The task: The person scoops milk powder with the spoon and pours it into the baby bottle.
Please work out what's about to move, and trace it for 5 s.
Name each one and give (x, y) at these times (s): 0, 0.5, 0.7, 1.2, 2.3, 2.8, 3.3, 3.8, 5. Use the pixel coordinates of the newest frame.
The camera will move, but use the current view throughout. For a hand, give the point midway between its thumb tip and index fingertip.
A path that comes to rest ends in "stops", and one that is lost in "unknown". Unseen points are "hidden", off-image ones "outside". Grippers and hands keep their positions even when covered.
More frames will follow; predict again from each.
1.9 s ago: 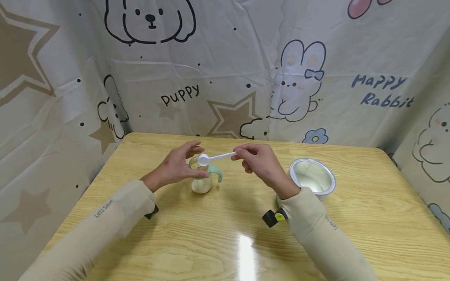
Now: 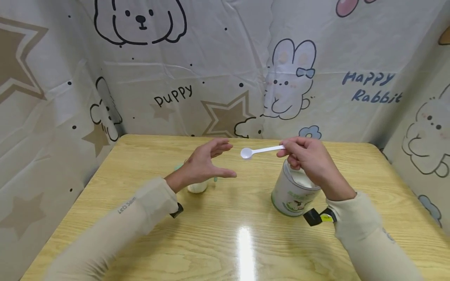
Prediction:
white plastic measuring spoon: (262, 151) (280, 152) (284, 154) (295, 156) (318, 165) (316, 174) (311, 173) (305, 172) (301, 171)
left hand: (232, 158) (242, 161) (246, 162) (252, 165) (280, 173) (289, 173) (295, 174) stops
right hand: (279, 144) (296, 147) (301, 148) (312, 151) (332, 153) (320, 159) (311, 162) (302, 166) (301, 160)

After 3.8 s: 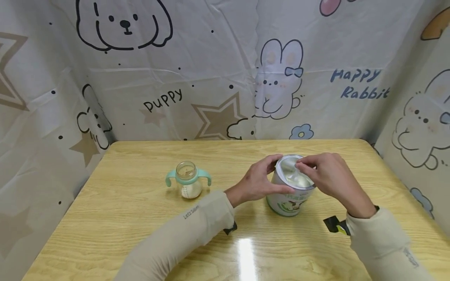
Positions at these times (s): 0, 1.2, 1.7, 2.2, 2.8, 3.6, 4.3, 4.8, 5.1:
white plastic measuring spoon: (297, 172) (293, 171) (305, 165) (307, 167) (308, 168) (309, 159) (295, 151) (271, 151) (262, 146)
left hand: (288, 172) (287, 172) (287, 173) (287, 172) (287, 173) (263, 163) (240, 160) (226, 159) (219, 157)
right hand: (294, 165) (293, 160) (313, 152) (320, 157) (323, 157) (323, 148) (308, 141) (285, 139) (276, 134)

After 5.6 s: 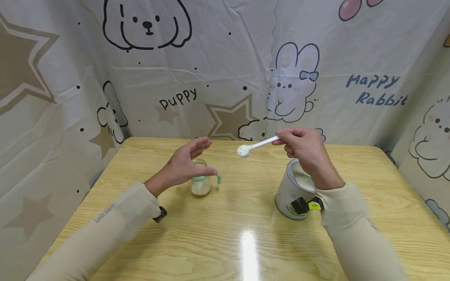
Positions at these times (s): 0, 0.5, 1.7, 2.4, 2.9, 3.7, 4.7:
white plastic measuring spoon: (257, 145) (241, 145) (213, 155) (208, 163) (207, 162) (220, 157) (231, 151)
left hand: (213, 155) (202, 161) (200, 168) (199, 168) (199, 169) (200, 168) (213, 159)
right hand: (274, 134) (258, 137) (227, 146) (218, 157) (221, 157) (234, 150) (246, 144)

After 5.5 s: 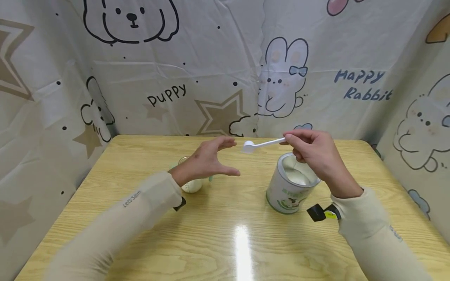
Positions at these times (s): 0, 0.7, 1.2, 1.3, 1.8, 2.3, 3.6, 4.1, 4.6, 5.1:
white plastic measuring spoon: (264, 144) (300, 150) (316, 160) (316, 162) (307, 168) (301, 169) (296, 170) (308, 167) (307, 167) (310, 157)
left hand: (237, 156) (267, 163) (280, 167) (282, 168) (289, 173) (288, 172) (289, 173) (289, 173) (289, 173) (271, 162)
right hand: (282, 137) (318, 143) (332, 151) (332, 152) (323, 160) (307, 163) (302, 157) (321, 154) (322, 155) (323, 146)

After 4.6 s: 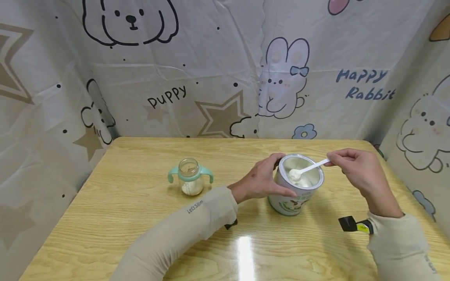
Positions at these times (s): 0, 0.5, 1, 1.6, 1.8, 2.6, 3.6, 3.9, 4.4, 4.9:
white plastic measuring spoon: (309, 168) (311, 158) (306, 151) (283, 148) (274, 149) (242, 147) (214, 143) (208, 145) (200, 152) (197, 158)
left hand: (290, 174) (272, 164) (247, 153) (227, 152) (218, 153) (192, 159) (191, 165) stops
right hand: (324, 156) (325, 147) (321, 141) (299, 138) (290, 137) (258, 134) (230, 131) (223, 133) (214, 138) (205, 146)

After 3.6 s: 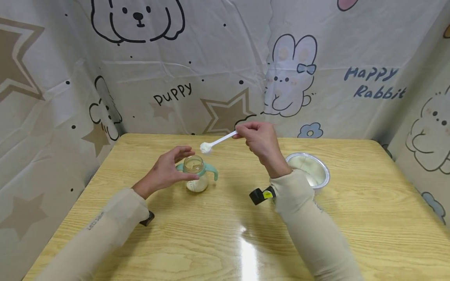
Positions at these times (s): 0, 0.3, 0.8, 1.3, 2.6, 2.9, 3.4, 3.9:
white plastic measuring spoon: (219, 140) (213, 143) (205, 149) (202, 156) (212, 149) (226, 144) (257, 146) (291, 147)
left hand: (196, 162) (196, 164) (197, 164) (197, 164) (198, 160) (204, 155) (220, 155) (244, 159)
right hand: (235, 129) (228, 131) (219, 136) (210, 144) (228, 137) (244, 133) (275, 134) (310, 137)

